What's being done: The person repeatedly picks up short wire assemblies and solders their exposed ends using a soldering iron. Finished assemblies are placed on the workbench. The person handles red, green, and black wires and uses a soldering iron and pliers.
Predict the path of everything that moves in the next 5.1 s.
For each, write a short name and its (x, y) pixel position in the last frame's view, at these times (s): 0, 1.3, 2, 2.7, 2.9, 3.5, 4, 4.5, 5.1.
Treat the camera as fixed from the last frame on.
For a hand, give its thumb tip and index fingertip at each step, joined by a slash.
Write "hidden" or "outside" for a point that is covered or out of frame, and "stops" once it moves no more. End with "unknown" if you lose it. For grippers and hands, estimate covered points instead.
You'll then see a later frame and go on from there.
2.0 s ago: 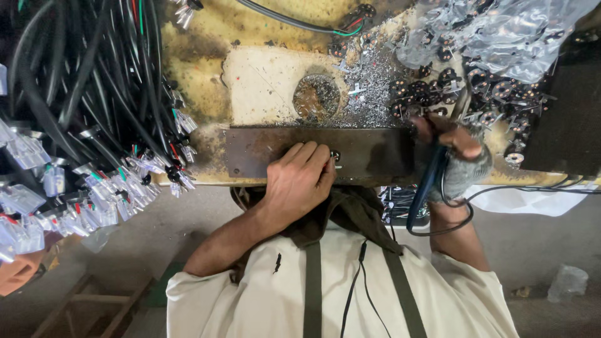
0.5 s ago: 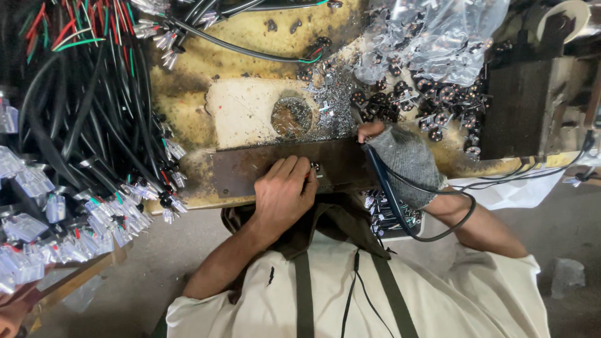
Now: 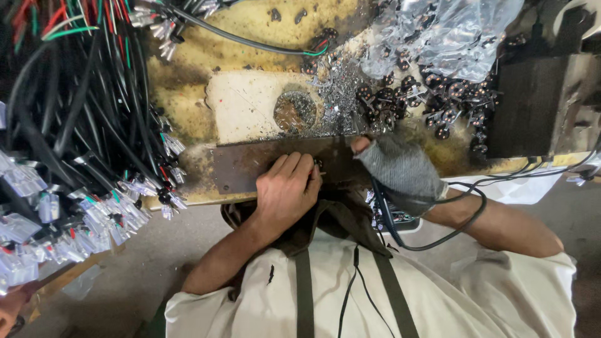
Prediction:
blue soldering iron: (377, 188) (374, 155) (379, 158) (405, 154) (401, 157) (392, 163) (388, 168) (372, 170) (403, 184)
black cable with clear connector: (314, 169) (304, 168) (226, 6) stops
black cable with clear connector: hidden hidden (141, 66) (335, 178) (343, 164) (327, 164) (325, 165) (291, 130) (325, 161)
small round black switch disc: (317, 165) (333, 145) hidden hidden hidden hidden hidden hidden hidden
small round black switch disc: hidden (349, 135) (349, 135) (349, 135) (349, 135) (349, 135) (349, 135) (345, 145) (346, 150)
left hand: (314, 167)/(307, 170) (312, 184)/(298, 176) (147, 100)/(136, 91) (339, 184)/(330, 192) (354, 164)/(349, 158) (340, 156)/(336, 149) (336, 159)/(331, 154) (303, 120)/(295, 123) (337, 156)/(333, 151)
right hand: (366, 153)/(353, 137) (340, 142)/(366, 129) (350, 146)/(373, 134) (358, 160)/(396, 134) (356, 159)/(388, 132) (356, 148)/(388, 139) (346, 155)/(368, 144) (357, 161)/(363, 148) (375, 166)/(393, 155)

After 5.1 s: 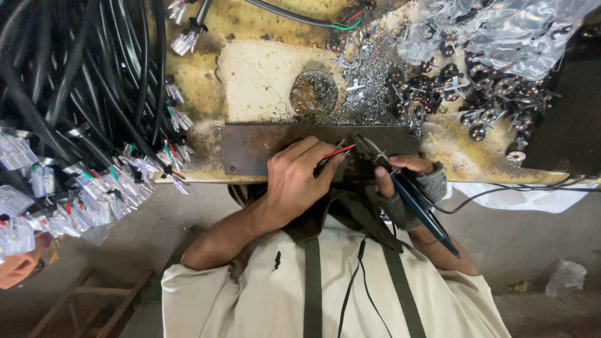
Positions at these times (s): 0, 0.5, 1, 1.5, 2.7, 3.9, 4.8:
blue soldering iron: (406, 190) (396, 201) (400, 202) (398, 204) (406, 203) (400, 206) (382, 190)
black cable with clear connector: (324, 160) (325, 156) (330, 155) (332, 155) (333, 155) (343, 154) (346, 153)
right hand: (379, 167)/(399, 158) (380, 178)/(397, 177) (384, 175)/(396, 173) (386, 180)/(401, 179) (389, 182)/(402, 180) (385, 182)/(398, 179) (368, 183)/(368, 178)

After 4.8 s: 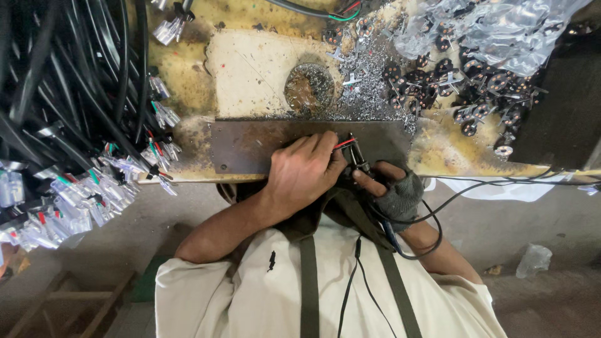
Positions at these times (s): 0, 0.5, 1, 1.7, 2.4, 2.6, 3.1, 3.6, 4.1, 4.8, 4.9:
blue soldering iron: (370, 186) (367, 182) (366, 183) (395, 174) (382, 174) (381, 173) (381, 176) (362, 180) stops
black cable with clear connector: (335, 150) (335, 149) (335, 150) (335, 154) (323, 160) (284, 148) (291, 143) (319, 152) (305, 168) (313, 166) (313, 166)
small round black switch disc: hidden hidden hidden (347, 156) (336, 163) (310, 143) (311, 154) (327, 158) stops
left hand: (339, 154)/(330, 146) (338, 151)/(328, 150) (340, 153)/(330, 149) (341, 160)/(334, 149) (328, 158)/(325, 154) (298, 133)/(294, 132) (305, 131)/(295, 134) (322, 154)/(315, 158) (328, 166)/(327, 166) (321, 160)/(314, 158) (322, 160)/(315, 156)
right hand: (356, 179)/(357, 174) (353, 184)/(350, 181) (352, 184)/(347, 180) (353, 150)/(373, 144) (341, 153)/(352, 156) (341, 153)/(370, 144) (340, 160)/(370, 150) (351, 149)/(338, 152) (333, 162)/(341, 160) (342, 169)/(347, 172) (338, 169)/(348, 169)

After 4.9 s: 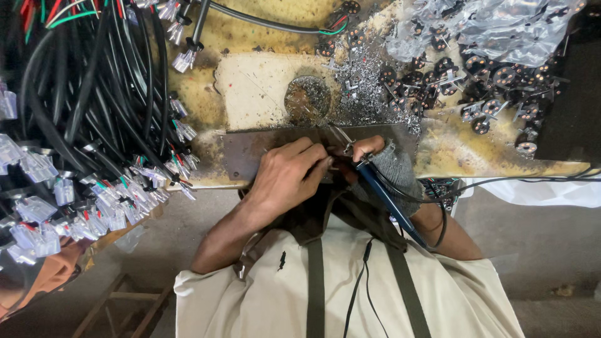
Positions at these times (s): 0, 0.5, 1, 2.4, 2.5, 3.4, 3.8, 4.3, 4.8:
blue soldering iron: (372, 180) (389, 190) (399, 205) (409, 204) (411, 202) (412, 201) (413, 201) (430, 168) (422, 151)
black cable with clear connector: (319, 167) (324, 169) (327, 165) (339, 161) (339, 160) (339, 159) (340, 158) (341, 154) (341, 153)
left hand: (328, 161)/(321, 158) (333, 160)/(323, 162) (334, 160)/(324, 160) (337, 159)/(328, 156) (337, 158)/(328, 155) (336, 156)/(329, 153) stops
right hand: (348, 170)/(361, 171) (364, 172)/(384, 161) (374, 183)/(383, 181) (383, 185)/(391, 177) (386, 184)/(393, 179) (389, 179)/(397, 177) (392, 186)/(398, 178) (393, 147)/(406, 137) (407, 118)/(415, 118)

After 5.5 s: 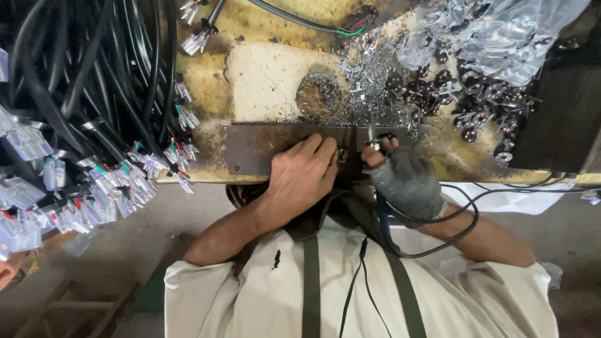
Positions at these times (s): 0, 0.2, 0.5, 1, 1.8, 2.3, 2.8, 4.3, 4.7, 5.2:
blue soldering iron: (377, 183) (384, 189) (398, 166) (376, 168) (363, 165) (386, 177) (398, 169) (381, 169) (381, 179) (370, 192)
black cable with clear connector: (334, 158) (335, 157) (336, 156) (332, 147) (267, 31) stops
black cable with clear connector: hidden hidden hidden hidden (138, 45) (97, 50) (335, 171) (310, 167) (284, 145) (305, 167)
small round black switch disc: hidden hidden hidden (358, 141) (335, 138) (345, 138) (345, 138) (345, 138) (345, 138) (335, 161)
left hand: (334, 157)/(327, 155) (336, 157)/(328, 156) (335, 154)/(327, 156) (333, 152)/(325, 153) (165, 76)/(142, 59) (106, 97)/(92, 82) (332, 180)/(326, 172) (328, 161)/(322, 152) (297, 133)/(292, 127) (323, 158)/(316, 153)
right hand: (378, 159)/(369, 147) (382, 162)/(372, 148) (359, 147)/(391, 133) (344, 144)/(371, 140) (334, 141)/(361, 135) (368, 160)/(379, 147) (356, 155)/(389, 137) (340, 150)/(373, 141) (341, 163)/(350, 156) (340, 183)/(350, 173)

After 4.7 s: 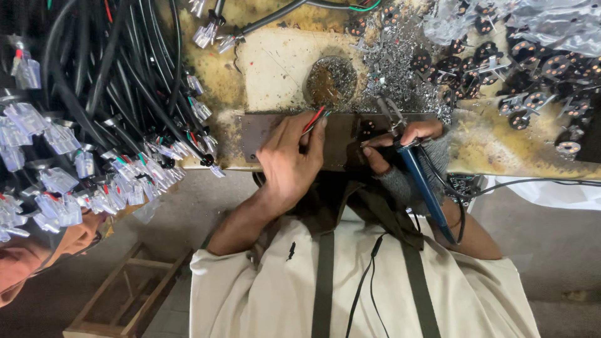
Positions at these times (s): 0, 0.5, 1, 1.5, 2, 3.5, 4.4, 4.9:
blue soldering iron: (413, 169) (402, 182) (399, 209) (405, 209) (404, 212) (408, 171) (396, 162) (389, 167)
black cable with clear connector: (306, 134) (327, 156) (336, 160) (341, 163) (336, 162) (336, 160) (336, 155) (306, 145)
small round black switch disc: (368, 128) (360, 150) (356, 146) (356, 146) (356, 146) hidden hidden (333, 133)
left hand: (320, 122)/(314, 115) (346, 147)/(339, 142) (352, 151)/(347, 143) (353, 154)/(340, 157) (354, 151)/(341, 153) (351, 153)/(340, 151) (343, 153)/(341, 146) (322, 127)/(319, 128)
right hand: (370, 151)/(380, 143) (369, 172)/(380, 162) (380, 187)/(394, 189) (392, 178)/(397, 179) (394, 182)/(395, 183) (363, 154)/(388, 142) (357, 145)/(384, 135) (350, 147)/(368, 141)

